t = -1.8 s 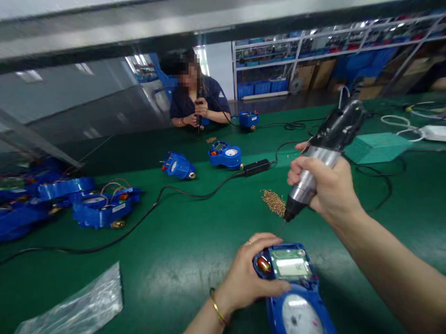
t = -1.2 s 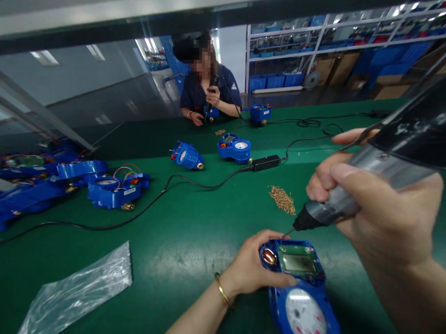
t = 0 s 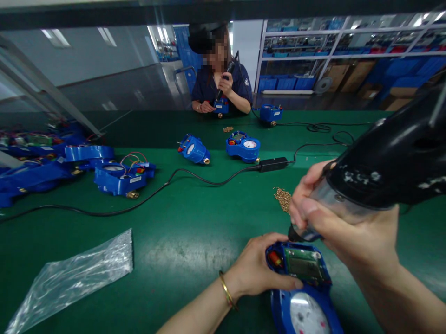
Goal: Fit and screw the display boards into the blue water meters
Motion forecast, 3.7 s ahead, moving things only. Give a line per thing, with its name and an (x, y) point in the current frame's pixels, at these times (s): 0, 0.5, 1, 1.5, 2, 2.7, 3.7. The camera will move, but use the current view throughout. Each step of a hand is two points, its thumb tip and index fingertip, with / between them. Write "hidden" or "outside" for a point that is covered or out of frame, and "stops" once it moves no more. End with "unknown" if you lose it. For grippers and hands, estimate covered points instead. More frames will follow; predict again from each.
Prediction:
black and silver electric screwdriver: (359, 181) outside outside outside outside outside hidden
blue water meter with fitted display: (302, 291) (297, 288) (289, 285) (289, 285) (289, 285) (289, 285) (295, 288)
small brass screw: hidden hidden (274, 187) (272, 197) (297, 238) (294, 239) hidden
left hand: (307, 292)/(297, 246) (303, 308)/(293, 245) (275, 182)/(272, 180) (272, 198)/(270, 197) (299, 243)/(286, 227) (292, 242)/(283, 229) (303, 294)/(262, 236)
right hand: (292, 201)/(304, 182) outside (432, 184)/outside outside outside outside unknown

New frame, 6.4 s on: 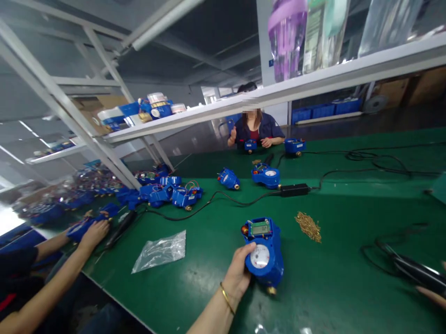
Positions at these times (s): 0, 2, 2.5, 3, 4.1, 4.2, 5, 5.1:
blue water meter with fitted display: (263, 252) (241, 181) stops
blue water meter with loose wires: (187, 196) (186, 195) (215, 214) (259, 244) (289, 289) (289, 289) (283, 291) (285, 290)
green LCD display board in blue tray: hidden hidden hidden (233, 285) (244, 291) (243, 290) (270, 237) (270, 234)
left hand: (257, 242)/(259, 245) (180, 190)/(177, 192) unknown

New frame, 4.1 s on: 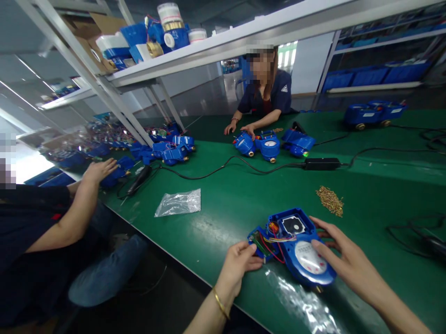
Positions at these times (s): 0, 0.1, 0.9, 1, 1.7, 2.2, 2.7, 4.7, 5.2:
blue water meter with loose wires: (301, 249) (301, 248) (303, 250) (305, 249) (304, 249) (304, 249) (304, 249) (292, 227) (299, 250)
green LCD display board in blue tray: (256, 244) (255, 243) (298, 203) (298, 200) (290, 197) (288, 199) (284, 204) (296, 200) (302, 205)
left hand: (260, 244)/(257, 248) (261, 240)/(257, 241) (283, 203)/(281, 200) (284, 206)/(278, 194) (284, 206)/(286, 202) (285, 204)/(286, 202) (285, 204)/(285, 205) (290, 204)/(289, 201) (290, 212)/(294, 219)
right hand: (314, 237)/(309, 219) (314, 237)/(308, 219) (304, 222)/(304, 204) (308, 218)/(307, 203) (299, 215)/(302, 222) (303, 214)/(306, 220) (304, 211)/(311, 222) unknown

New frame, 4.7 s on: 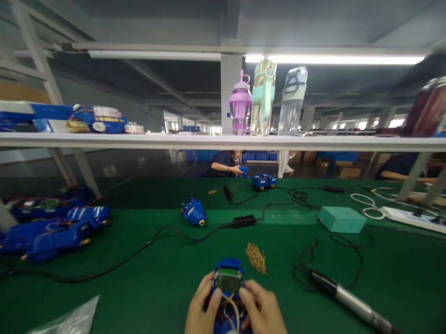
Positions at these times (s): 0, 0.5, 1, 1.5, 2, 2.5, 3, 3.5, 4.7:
blue water meter with loose wires: (229, 320) outside outside stops
green LCD display board in blue tray: (229, 277) (233, 282) (236, 285) (237, 278) stops
left hand: (222, 286)/(224, 279) (223, 297)/(228, 306) (230, 303)/(231, 313) (220, 299)/(227, 304) (225, 292)/(222, 296) (229, 293)/(225, 300) (229, 292)/(225, 300) (230, 294)/(225, 301) (229, 296)/(224, 303)

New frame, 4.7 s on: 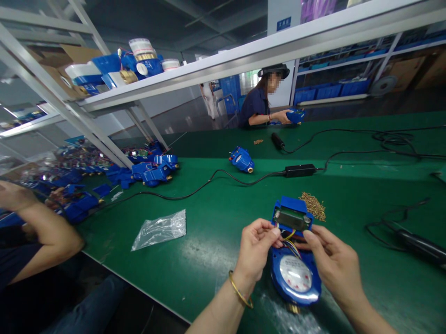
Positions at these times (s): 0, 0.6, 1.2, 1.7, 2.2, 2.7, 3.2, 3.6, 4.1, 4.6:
green LCD display board in blue tray: (292, 217) (293, 219) (291, 218) (285, 222) (287, 223) (285, 217) (281, 210) stops
left hand: (284, 229)/(278, 232) (285, 227)/(279, 232) (287, 233)/(271, 206) (281, 241)/(279, 207) (284, 239)/(285, 207) (284, 234)/(279, 205) (278, 224)/(276, 200) (275, 223)/(275, 200) stops

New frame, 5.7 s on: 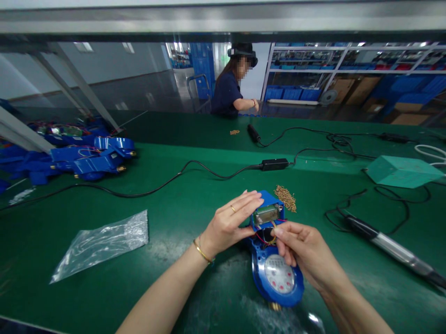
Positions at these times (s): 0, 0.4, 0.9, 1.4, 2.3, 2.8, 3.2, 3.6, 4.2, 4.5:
green LCD display board in blue tray: (268, 212) (267, 212) (267, 216) (268, 219) stops
left hand: (260, 225)/(266, 202) (263, 230)/(262, 200) (266, 233)/(262, 201) (271, 238)/(265, 208) (279, 241)/(266, 210) stops
right hand: (272, 229)/(276, 242) (271, 229)/(276, 244) (269, 230)/(272, 242) (270, 233)/(270, 239) (293, 230)/(291, 233) (294, 229)/(295, 236) (294, 230)/(298, 241) (285, 227)/(288, 235) (286, 234)/(281, 230) (285, 235)/(283, 235)

